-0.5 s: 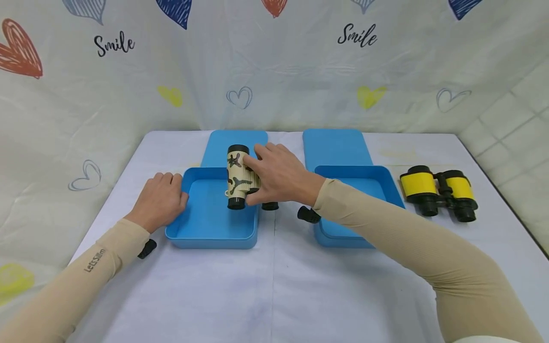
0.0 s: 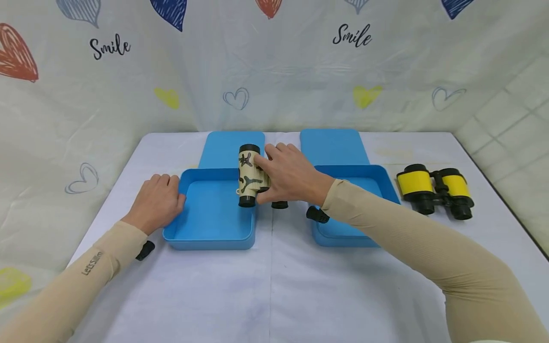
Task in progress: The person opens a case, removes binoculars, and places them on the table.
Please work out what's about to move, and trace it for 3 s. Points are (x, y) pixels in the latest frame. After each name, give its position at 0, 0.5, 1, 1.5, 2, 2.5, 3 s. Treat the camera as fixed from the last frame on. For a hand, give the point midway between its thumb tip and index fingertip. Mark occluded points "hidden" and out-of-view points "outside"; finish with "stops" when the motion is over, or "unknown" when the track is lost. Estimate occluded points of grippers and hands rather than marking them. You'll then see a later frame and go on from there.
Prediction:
camouflage binoculars: (260, 176) (270, 178) (277, 182) (278, 189) (279, 192) stops
right hand: (266, 180) (275, 182) (281, 186) (281, 192) (282, 197) stops

